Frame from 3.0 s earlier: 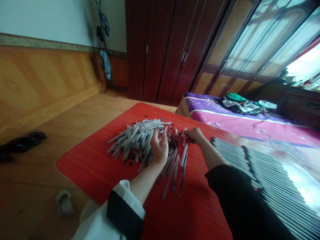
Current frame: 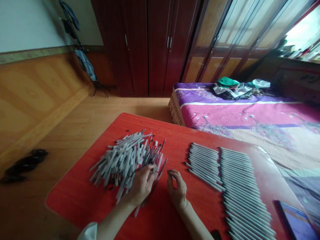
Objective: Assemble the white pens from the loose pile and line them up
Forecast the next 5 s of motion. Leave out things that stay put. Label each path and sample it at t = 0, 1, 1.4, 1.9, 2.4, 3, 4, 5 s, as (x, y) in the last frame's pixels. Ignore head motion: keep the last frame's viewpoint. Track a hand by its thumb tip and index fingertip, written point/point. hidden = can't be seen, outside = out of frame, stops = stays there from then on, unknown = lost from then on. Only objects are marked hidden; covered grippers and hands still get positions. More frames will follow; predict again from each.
white pen with black tip: (153, 170) (150, 200) (158, 208) (117, 195) (101, 196) (121, 200) (161, 219) (160, 221)
thin ink refill: (171, 172) outside (179, 231) hidden hidden hidden hidden hidden
left hand: (154, 173)/(157, 171) (145, 204)/(148, 201) (150, 210)/(155, 208) (121, 198)/(125, 191) (99, 203)/(105, 194) (120, 206)/(125, 198) (154, 227)/(163, 222) (146, 222)/(156, 216)
right hand: (173, 177)/(171, 175) outside outside/(182, 226) (156, 176)/(154, 175) (150, 160)/(150, 161) (145, 177)/(143, 173) outside/(189, 227) outside/(173, 227)

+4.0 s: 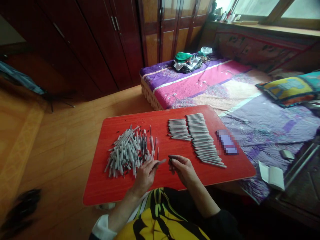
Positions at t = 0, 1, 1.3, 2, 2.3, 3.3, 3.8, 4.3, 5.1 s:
white pen with black tip: (159, 163) (159, 163) (159, 163) (160, 166) (158, 165) (154, 174) (152, 177) stops
left hand: (158, 167)/(161, 163) (154, 167)/(157, 163) (154, 167)/(157, 164) (153, 169)/(158, 165) (152, 169)/(157, 165) (150, 177)/(154, 174) (148, 180)/(152, 178) stops
right hand: (172, 161)/(169, 157) (167, 162)/(164, 161) (167, 163)/(162, 162) (167, 163)/(166, 168) (166, 165)/(163, 164) (160, 172)/(160, 175) (157, 174)/(158, 179) (157, 173)/(160, 180) (156, 171)/(162, 180)

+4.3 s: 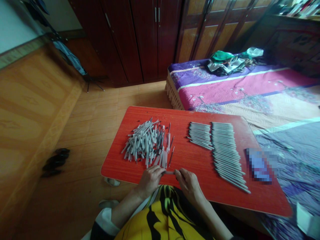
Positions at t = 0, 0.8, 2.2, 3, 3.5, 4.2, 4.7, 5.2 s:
white pen with black tip: (169, 173) (168, 172) (136, 166) (134, 164) (135, 164) (138, 163) (143, 161) (153, 156)
left hand: (163, 174)/(167, 172) (162, 174)/(166, 172) (138, 167)/(140, 165) (134, 167)/(135, 163) (136, 166)/(137, 162) (141, 165)/(141, 161) (146, 161)/(147, 158) (153, 157)/(156, 155)
right hand: (176, 172)/(177, 179) (175, 169)/(178, 180) (151, 176)/(151, 176) (162, 148)/(161, 146) (162, 146)/(162, 144) (164, 146)/(163, 147) (165, 146)/(164, 143) (168, 155)/(165, 153)

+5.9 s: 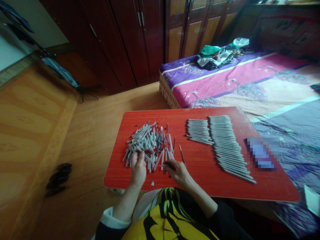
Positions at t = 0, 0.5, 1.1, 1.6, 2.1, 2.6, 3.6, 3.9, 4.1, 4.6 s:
white pen with black tip: (147, 157) (154, 159) (158, 162) (163, 165) (199, 146) (199, 142) (199, 145) (200, 142) stops
left hand: (144, 151)/(145, 150) (145, 150)/(146, 150) (150, 153)/(151, 152) (156, 156)/(158, 155) (165, 164)/(163, 160) (162, 166)/(161, 163) (160, 166)/(158, 163) (161, 166)/(159, 163) (158, 166)/(157, 164) (157, 166)/(157, 164)
right hand: (164, 166)/(162, 166) (163, 165)/(162, 163) (163, 167)/(162, 167) (168, 169)/(167, 169) (211, 153)/(210, 153) (212, 144)/(210, 144) (200, 150)/(198, 148) (206, 149)/(204, 148) (208, 148)/(207, 147) (208, 147)/(207, 145)

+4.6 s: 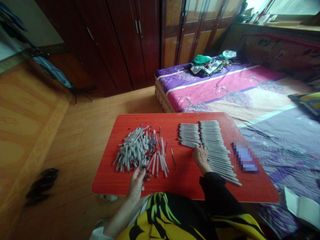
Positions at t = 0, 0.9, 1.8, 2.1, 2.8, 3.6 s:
white pen with black tip: hidden hidden hidden (155, 161) (136, 172) (152, 161)
left hand: (146, 169)/(146, 167) (168, 152)/(167, 148) (181, 142)/(177, 138) (158, 165)/(157, 164) (138, 173)/(139, 172) (157, 162)/(157, 161)
right hand: (198, 151)/(197, 149) (186, 149)/(193, 143) (189, 152)/(194, 144) (180, 159)/(180, 158) (161, 162)/(163, 163) (175, 160)/(175, 160)

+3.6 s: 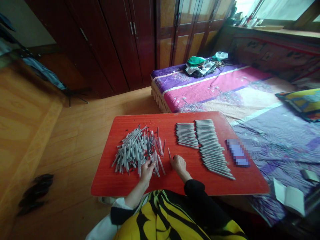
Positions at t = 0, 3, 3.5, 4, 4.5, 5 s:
white pen with black tip: (151, 161) (139, 171) (142, 168) (145, 165) (148, 162) (149, 161)
left hand: (156, 161)/(156, 160) (138, 168)/(137, 170) unknown
right hand: (173, 159)/(173, 159) (150, 152)/(150, 153) (155, 157)/(154, 157) (156, 161)/(155, 160) stops

